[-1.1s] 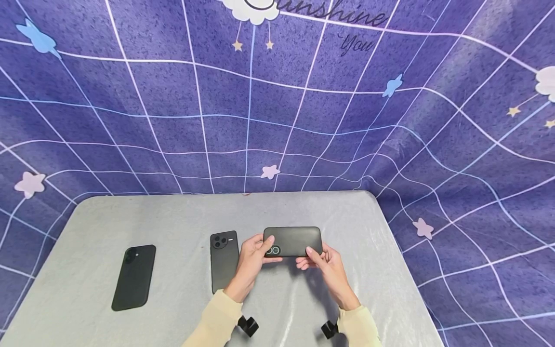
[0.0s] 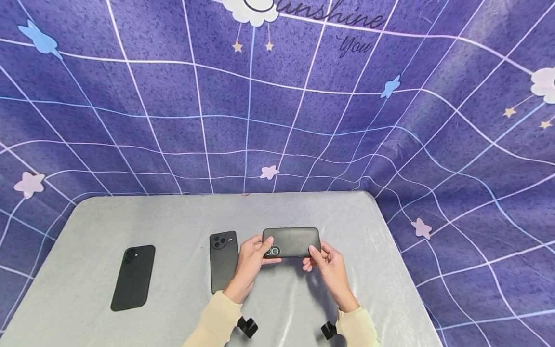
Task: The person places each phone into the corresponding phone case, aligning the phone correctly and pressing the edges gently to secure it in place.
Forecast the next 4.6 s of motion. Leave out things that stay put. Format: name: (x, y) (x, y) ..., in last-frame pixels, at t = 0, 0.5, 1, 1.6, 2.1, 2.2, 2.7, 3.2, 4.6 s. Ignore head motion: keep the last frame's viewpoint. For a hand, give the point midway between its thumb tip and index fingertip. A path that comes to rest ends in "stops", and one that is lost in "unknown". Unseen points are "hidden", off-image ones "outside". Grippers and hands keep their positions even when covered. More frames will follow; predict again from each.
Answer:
phone with teal camera rings in black case: (291, 242) (290, 242) (292, 243) (294, 243) (295, 244) (295, 244) (297, 246) (299, 257) (301, 268)
left hand: (268, 239) (267, 239) (268, 239) (272, 241) (272, 242) (272, 242) (274, 244) (276, 249) (282, 253)
right hand: (302, 247) (303, 246) (304, 250) (309, 251) (310, 253) (310, 253) (309, 252) (314, 248) (316, 257)

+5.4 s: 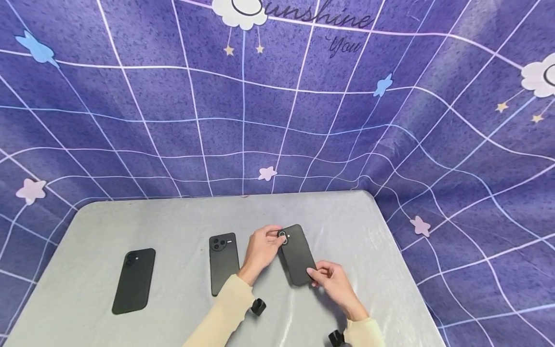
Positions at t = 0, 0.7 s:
right hand: (303, 273) (296, 264)

